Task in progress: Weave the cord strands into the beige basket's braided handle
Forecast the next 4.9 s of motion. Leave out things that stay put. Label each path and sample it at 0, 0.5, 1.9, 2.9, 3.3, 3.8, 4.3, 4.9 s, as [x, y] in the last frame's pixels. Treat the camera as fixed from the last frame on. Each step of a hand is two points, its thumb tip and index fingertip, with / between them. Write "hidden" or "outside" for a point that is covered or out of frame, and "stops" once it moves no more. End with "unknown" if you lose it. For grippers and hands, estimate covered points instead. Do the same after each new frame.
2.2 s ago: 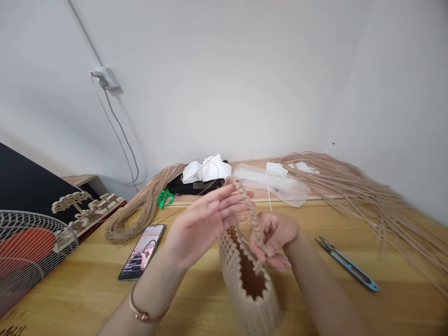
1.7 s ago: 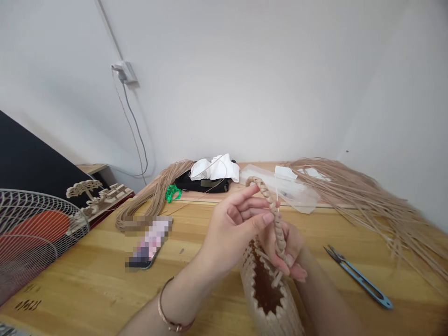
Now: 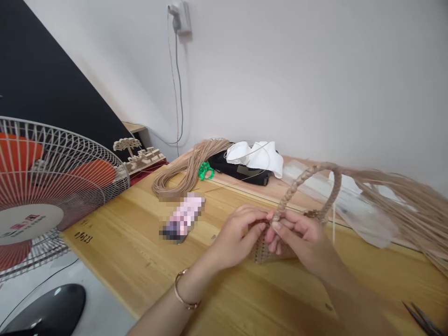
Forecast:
beige woven basket with braided handle: [290, 235] [278, 252] [278, 317] [279, 330] [278, 333] outside outside outside
left hand: [266, 224]/[277, 221] [264, 226]/[269, 228] [256, 290]/[262, 301] [248, 298]/[256, 317] [249, 302]/[254, 328] [252, 307]/[267, 320] [248, 310]/[263, 291] outside/[269, 314]
right hand: [270, 224]/[266, 226] [262, 222]/[263, 230] [267, 302]/[271, 320] [273, 324]/[276, 328] [262, 311]/[264, 318] [261, 301]/[265, 320] [259, 303]/[264, 317] [262, 312]/[267, 324]

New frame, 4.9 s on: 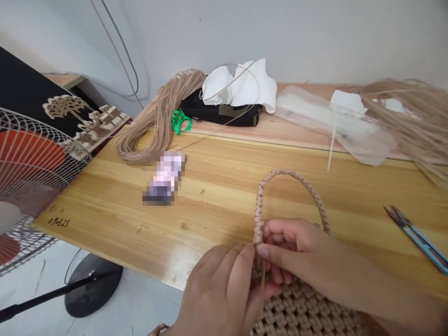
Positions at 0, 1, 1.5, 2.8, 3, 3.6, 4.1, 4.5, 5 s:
beige woven basket with braided handle: [294, 294] outside outside outside outside outside outside outside outside
left hand: [271, 280]/[262, 254] [280, 321]/[284, 330] [277, 316]/[275, 296] [281, 324]/[295, 326] [282, 326]/[293, 329] [283, 316]/[290, 320] [280, 317]/[287, 321] [284, 322]/[292, 330] [284, 320]/[292, 334]
right hand: [255, 252]/[260, 262] [292, 316]/[273, 264] outside/[281, 262] outside outside outside/[307, 335] outside [334, 329]/outside [306, 304]/[302, 334]

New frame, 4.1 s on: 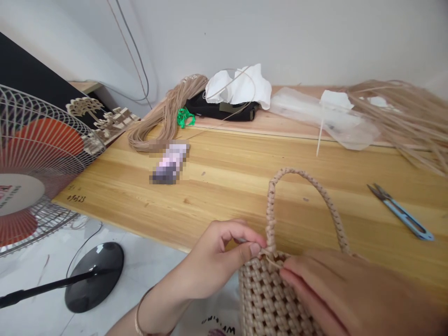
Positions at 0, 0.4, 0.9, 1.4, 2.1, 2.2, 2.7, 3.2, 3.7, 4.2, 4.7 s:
beige woven basket with braided handle: [290, 289] [300, 290] [302, 287] [299, 277] [286, 270] [286, 269] [285, 263] [280, 254] [280, 255] [281, 256] [287, 262]
left hand: [263, 247]/[270, 252] [266, 250]/[273, 257] [266, 248]/[272, 257] [265, 248]/[271, 253] [265, 243]/[272, 246] [264, 240]/[271, 244] [264, 240]/[270, 243] [259, 232]/[262, 233] [264, 248]/[265, 237] [265, 253]/[270, 240] [259, 243]/[271, 239]
right hand: [299, 274]/[288, 286] [305, 251]/[302, 283] [287, 244]/[282, 264] [277, 245]/[273, 258] [297, 254]/[288, 266] [297, 255]/[288, 266] [271, 243]/[282, 263] [265, 237]/[278, 257] [263, 235]/[279, 256] [261, 234]/[280, 254] [266, 235]/[275, 256]

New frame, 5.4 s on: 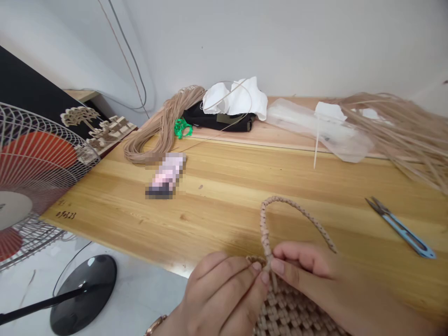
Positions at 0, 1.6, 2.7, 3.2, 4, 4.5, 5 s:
beige woven basket with braided handle: [290, 299] [289, 299] [286, 295] [284, 291] [282, 150] [283, 154] [281, 141]
left hand: [254, 298]/[271, 281] [258, 273]/[272, 262] [265, 271]/[266, 283] [267, 267]/[270, 273] [257, 167]/[261, 170] [251, 173]/[256, 175] [251, 159]/[254, 167]

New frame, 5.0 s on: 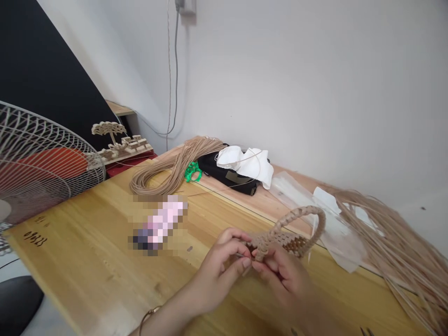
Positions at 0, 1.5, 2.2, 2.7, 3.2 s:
beige woven basket with braided handle: [281, 247] [273, 257] [280, 259] [270, 257] [276, 256]
left hand: [250, 257]/[252, 266] [244, 265]/[250, 271] [262, 271]/[265, 273] [260, 253]/[263, 254] [262, 258]/[266, 263]
right hand: [255, 260]/[257, 268] [257, 267]/[264, 282] [264, 264]/[270, 276] [268, 253]/[261, 257] [280, 262]/[275, 266]

